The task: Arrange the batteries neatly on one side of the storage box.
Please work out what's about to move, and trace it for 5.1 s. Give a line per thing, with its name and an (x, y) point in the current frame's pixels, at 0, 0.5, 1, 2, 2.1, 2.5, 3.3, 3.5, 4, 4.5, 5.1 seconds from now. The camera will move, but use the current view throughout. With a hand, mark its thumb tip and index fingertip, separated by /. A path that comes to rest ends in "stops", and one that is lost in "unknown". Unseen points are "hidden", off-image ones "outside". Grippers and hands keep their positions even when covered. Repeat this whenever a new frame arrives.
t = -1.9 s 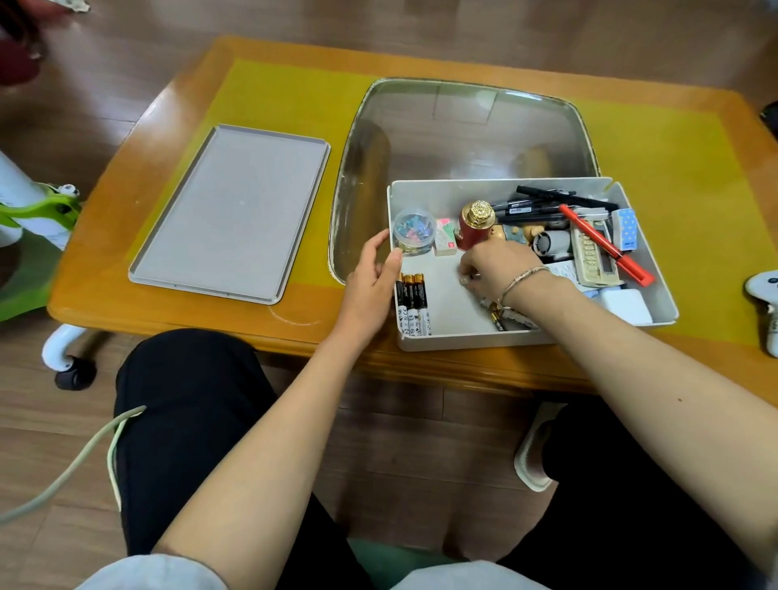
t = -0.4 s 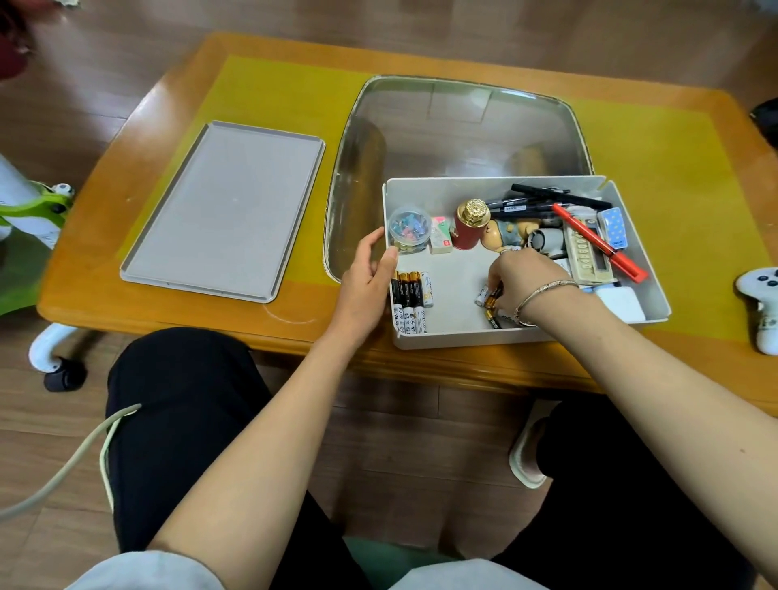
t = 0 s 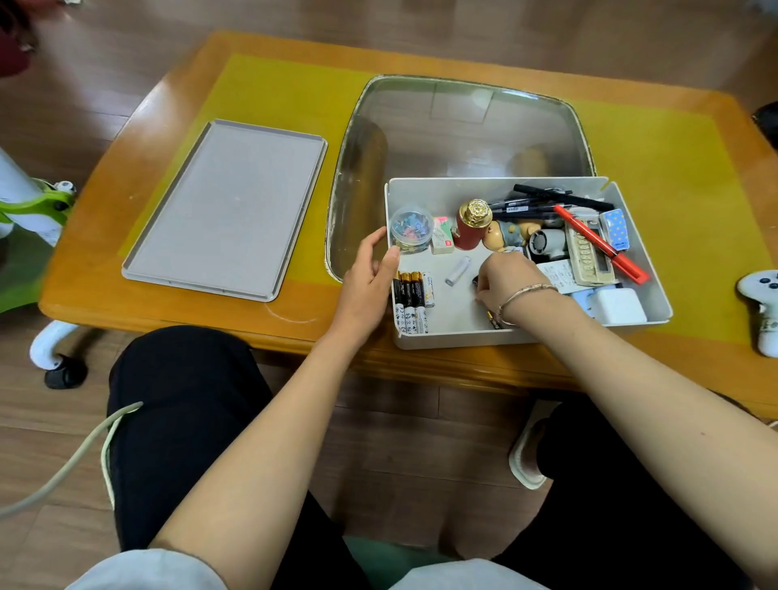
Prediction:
white battery: (429, 290) (429, 290) (429, 290) (433, 279) (431, 279) (434, 269) (451, 290) (446, 299) (432, 320) stops
white battery: (458, 270) (458, 270) (458, 270) (458, 270) (458, 270) (458, 270) (458, 270) (458, 270) (458, 270) (434, 257) (436, 258)
black and gold battery: (475, 282) (445, 314) (432, 320) (436, 311) (436, 311) (436, 311) (436, 311) (436, 311) (426, 284) stops
right hand: (489, 285)/(487, 285) (436, 319)/(443, 300) (440, 318)/(428, 270) (434, 298)/(440, 264) (427, 299)/(434, 264) (445, 281)/(456, 279) (450, 302)/(452, 284) (434, 335)/(452, 311) (424, 302)/(440, 293) (440, 322)/(430, 259) (453, 285)/(439, 259)

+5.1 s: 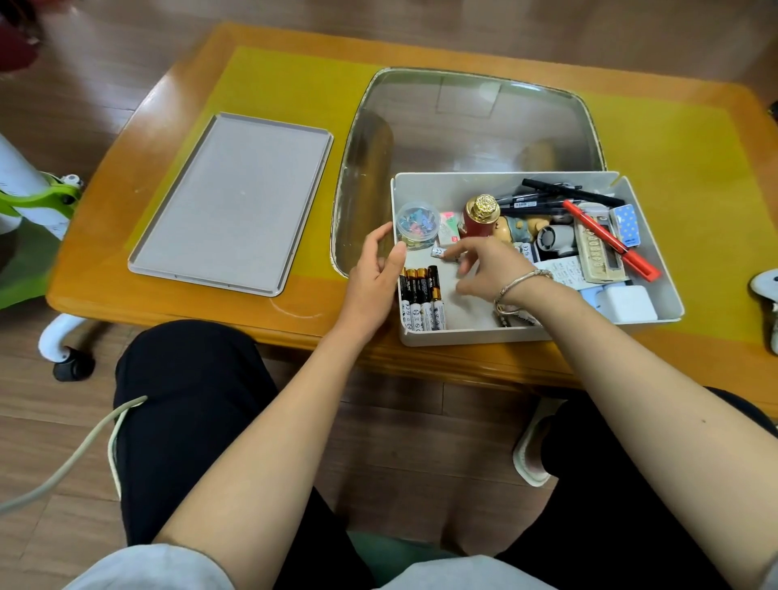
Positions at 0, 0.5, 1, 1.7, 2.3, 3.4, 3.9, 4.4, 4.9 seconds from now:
white battery: (442, 253) (453, 269) (448, 316) stops
white battery: (515, 258) (515, 258) (515, 258) (500, 273) (500, 275) (444, 282) stops
white battery: (527, 255) (527, 255) (527, 255) hidden hidden hidden (465, 280) (470, 280) (454, 281)
right hand: (459, 281)/(445, 255) (458, 272)/(465, 262) (466, 317)/(452, 299) (515, 264)/(491, 263) (518, 261)/(491, 264) (453, 273)/(442, 264) (456, 287)/(451, 262) (470, 280)/(461, 272) (459, 298)/(449, 267)

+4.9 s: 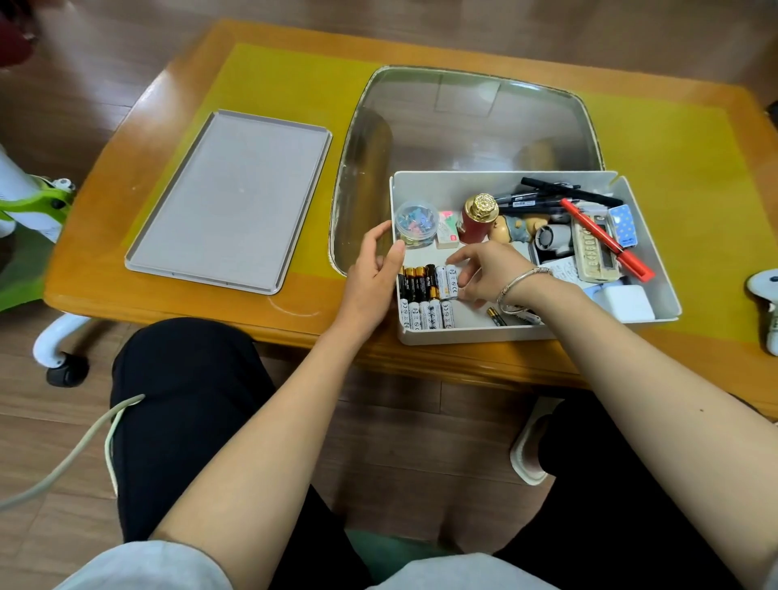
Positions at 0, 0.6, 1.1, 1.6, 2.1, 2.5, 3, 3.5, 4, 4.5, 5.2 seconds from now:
white battery: (442, 281) (442, 280) (458, 314) stops
white battery: (452, 280) (452, 275) (468, 314) stops
black and gold battery: hidden hidden hidden (514, 296) (501, 282) (490, 270) (490, 275) (443, 284) stops
black and gold battery: hidden hidden hidden hidden hidden (532, 313) (532, 313) (532, 313) (532, 313) (532, 313) (483, 270)
right hand: (458, 297)/(448, 265) (437, 281)/(438, 259) (472, 316)/(462, 298) (516, 304)/(506, 289) (501, 304)/(504, 298) (492, 286)/(485, 274) (495, 283)/(485, 268) (450, 286)/(445, 273) (523, 308)/(514, 313) (514, 296)/(504, 279) (482, 284)/(479, 264)

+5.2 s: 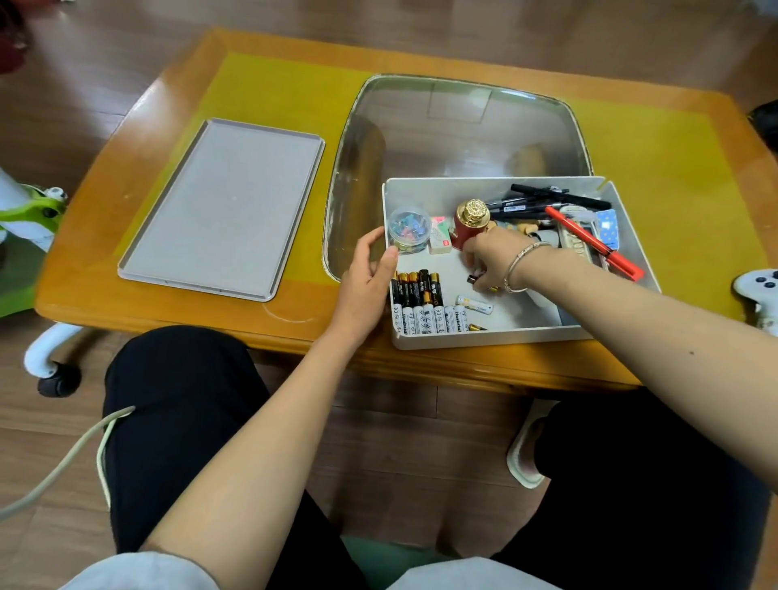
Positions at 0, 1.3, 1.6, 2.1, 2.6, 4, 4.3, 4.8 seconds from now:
white battery: (474, 304) (449, 290) stops
black and gold battery: (477, 327) (477, 327) (475, 327) (480, 310) (480, 310) (502, 287) (529, 290) (543, 275)
black and gold battery: (475, 275) hidden (492, 278) stops
white battery: hidden hidden (471, 269) (470, 286) (455, 287) stops
left hand: (394, 249)/(385, 231) (393, 249)/(384, 230) (394, 250)/(384, 231) (393, 249)/(383, 231) (393, 249)/(383, 231) (397, 247)/(383, 206) (457, 287)/(484, 286) (453, 300)/(476, 307)
right hand: (475, 288)/(471, 269) (449, 271)/(449, 269) (479, 331)/(486, 321) (467, 297)/(488, 286) (451, 277)/(454, 268) (505, 293)/(500, 286) (518, 288)/(516, 287) (534, 285)/(534, 282)

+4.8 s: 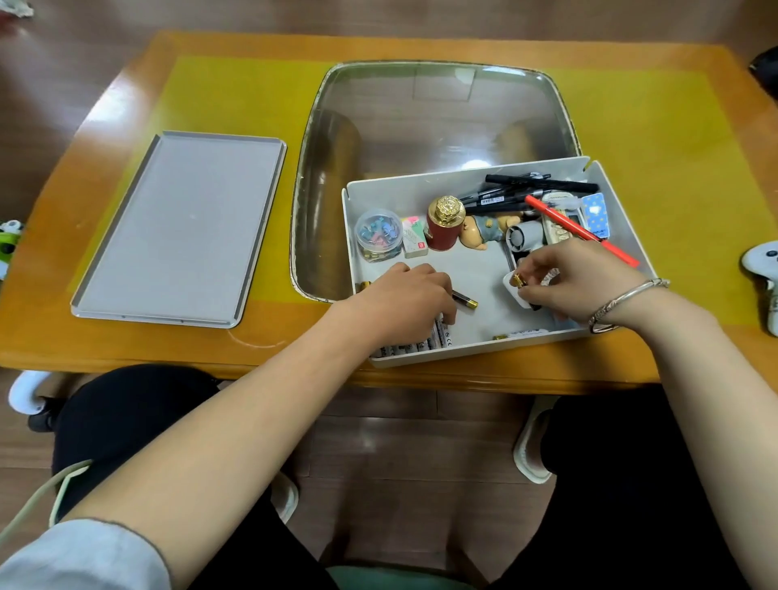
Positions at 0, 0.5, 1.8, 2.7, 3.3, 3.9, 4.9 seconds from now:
black and gold battery: (520, 282) (537, 273) (430, 287) stops
black and gold battery: (463, 299) (463, 299) (463, 299) (456, 320) (415, 297) (423, 296) (423, 296)
white battery: (526, 333) (526, 329) (462, 330) (462, 330) (462, 330) (462, 330) (456, 325)
left hand: (432, 309)/(459, 314) (515, 327)/(509, 317) (399, 242)/(409, 229) (360, 258)/(373, 233) (360, 260)/(375, 238) stops
right hand: (518, 287)/(517, 284) (529, 280)/(536, 281) (469, 290)/(464, 279) (458, 303)/(471, 301) (409, 292)/(426, 276) (434, 293)/(454, 275) (452, 330)/(450, 279)

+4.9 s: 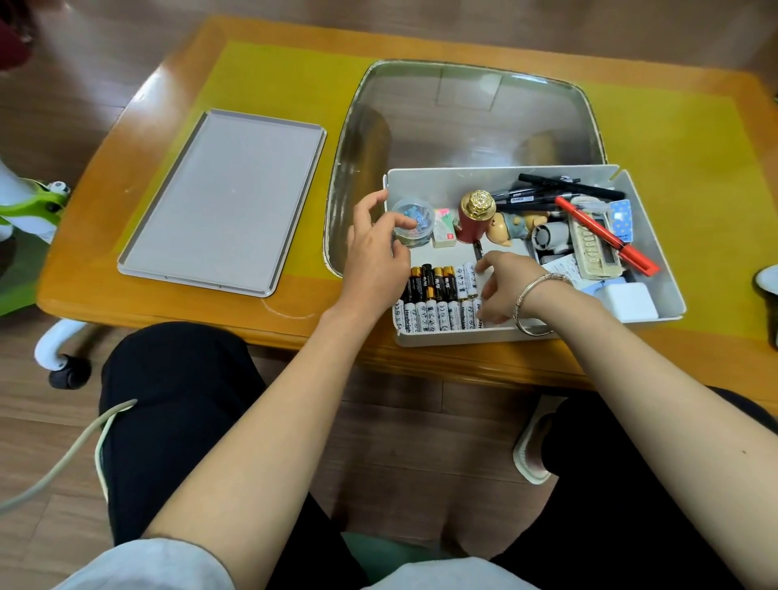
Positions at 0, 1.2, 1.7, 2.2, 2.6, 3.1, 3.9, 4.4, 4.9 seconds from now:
black and gold battery: (478, 249) (478, 249) (478, 249) (473, 261) (478, 284) stops
black and gold battery: hidden hidden (483, 290) (483, 290) (485, 302) (486, 317) stops
right hand: (474, 318)/(475, 271) (441, 288)/(431, 244) (505, 244)/(483, 240) (485, 261)/(462, 253) (493, 275)/(477, 273) (492, 297)/(483, 303) (492, 286)/(477, 269) (495, 281)/(469, 259) (488, 282)/(465, 260)

